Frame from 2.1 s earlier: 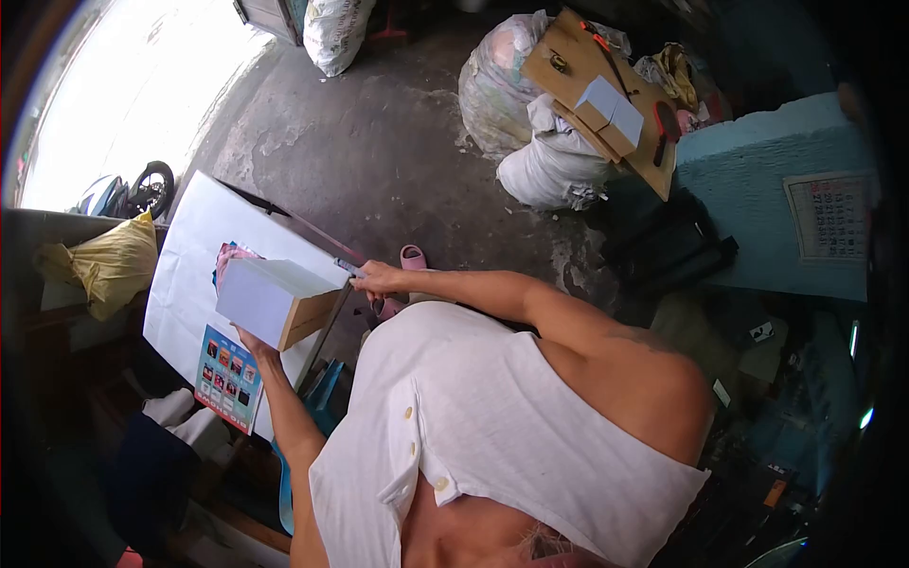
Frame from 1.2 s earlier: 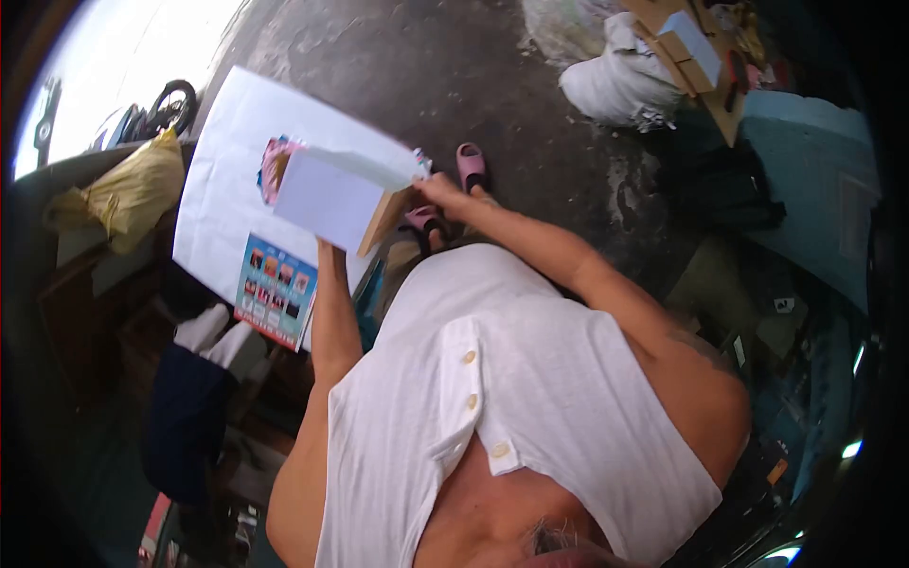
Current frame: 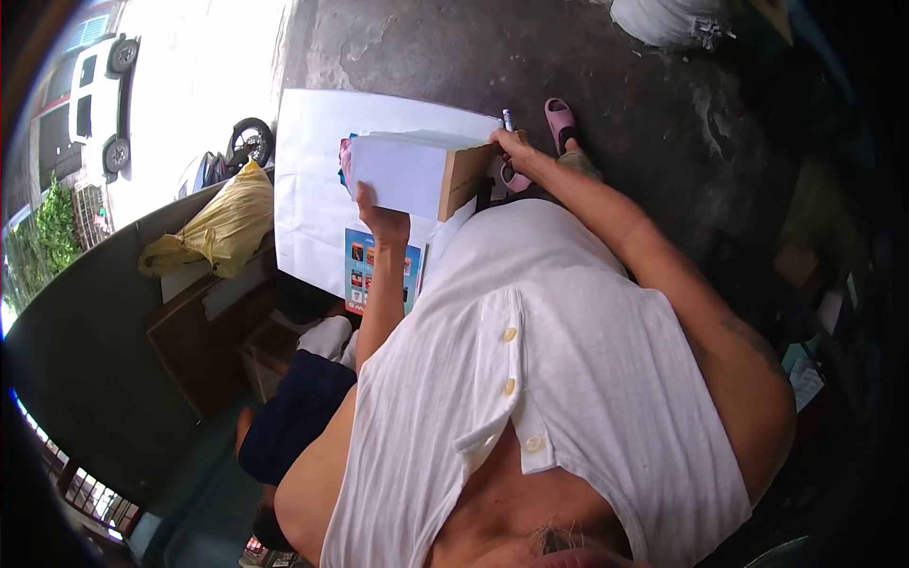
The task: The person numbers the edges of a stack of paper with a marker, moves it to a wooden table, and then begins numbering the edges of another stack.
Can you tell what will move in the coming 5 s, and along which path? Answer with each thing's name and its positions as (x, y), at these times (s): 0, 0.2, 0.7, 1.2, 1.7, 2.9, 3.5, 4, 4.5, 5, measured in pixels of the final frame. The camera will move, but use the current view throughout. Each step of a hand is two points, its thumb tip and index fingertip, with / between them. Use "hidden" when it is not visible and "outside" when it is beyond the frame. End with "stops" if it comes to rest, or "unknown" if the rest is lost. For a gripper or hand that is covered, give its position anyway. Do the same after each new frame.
tall stack of green-edged paper pads: (419, 173) (418, 174) (429, 177) (445, 179) (447, 186) (467, 116) outside hidden hidden hidden
white marker with black tip: (508, 124) (507, 124) (509, 130) (501, 124) (492, 146) (526, 93) (728, 19) hidden hidden hidden
left hand: (355, 185)/(373, 162) (335, 202)/(371, 167) (396, 165)/(409, 156) (356, 219)/(385, 185) (419, 191)/(422, 181) (434, 115)/(429, 106) outside unknown
right hand: (489, 138)/(496, 142) (491, 140)/(496, 144) (496, 140)/(496, 149) (495, 135)/(503, 150) (487, 153)/(495, 168) (524, 121)/(521, 120) (725, 31)/(710, 9) (782, 21)/(776, 13) unknown

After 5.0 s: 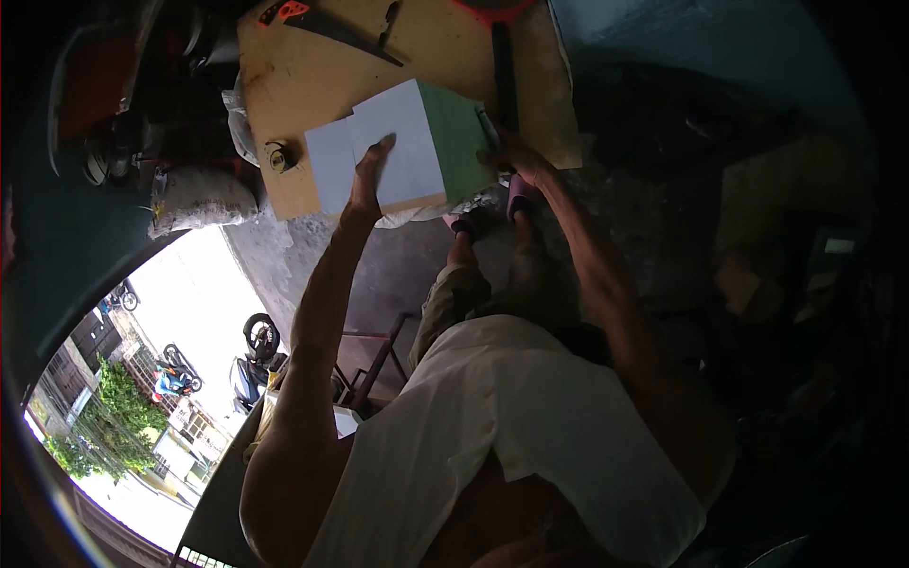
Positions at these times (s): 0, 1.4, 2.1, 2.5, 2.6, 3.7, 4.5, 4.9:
tall stack of green-edged paper pads: (423, 145) (483, 136) stops
white marker with black tip: (490, 131) (440, 301) (380, 271) (384, 262) (384, 265) (393, 279) (382, 228) (382, 226)
black marker cap: hidden (410, 279) (373, 247) (379, 249) (375, 249) hidden (348, 144) (346, 146)
left hand: (387, 140)/(401, 135) (272, 229)/(283, 211) (292, 135)/(322, 112) (301, 131)/(320, 105) (301, 128)/(314, 102) (278, 227)/(288, 208) (340, 149)/(338, 137) (339, 151)/(337, 138)
right hand: (476, 157)/(477, 120) (422, 286)/(422, 272) (371, 265)/(373, 252) (376, 257)/(377, 251) (376, 260)/(375, 252) (384, 270)/(388, 273) (371, 218)/(371, 217) (371, 215)/(371, 214)

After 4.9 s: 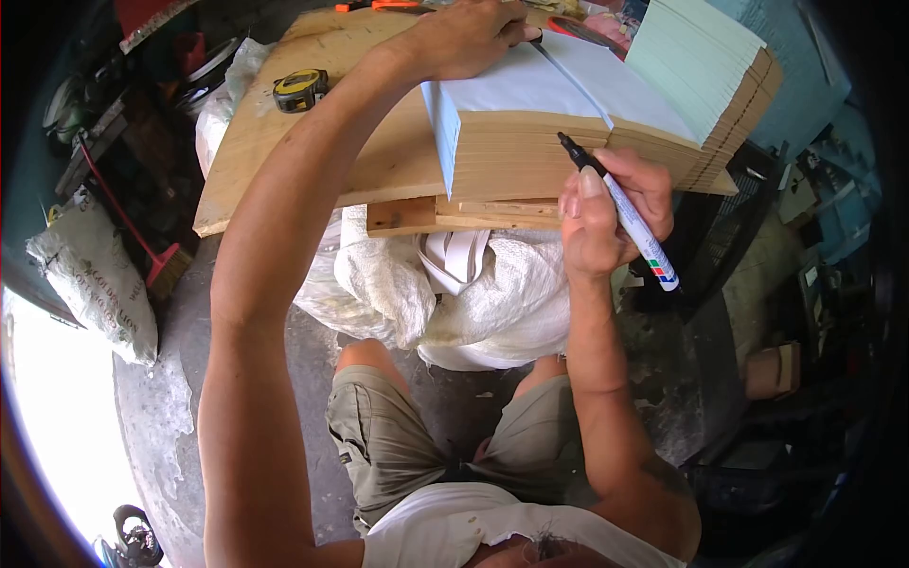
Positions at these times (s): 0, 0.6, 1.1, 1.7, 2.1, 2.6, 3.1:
white marker with black tip: (622, 212) (607, 207) (595, 228) (588, 219) (584, 230) (580, 226) (586, 235)
right hand: (583, 182)/(607, 153) (582, 180)/(603, 149) (565, 184)/(597, 173) (556, 179)/(589, 163) (552, 187)/(582, 174) (549, 184)/(580, 172) (552, 199)/(584, 181)

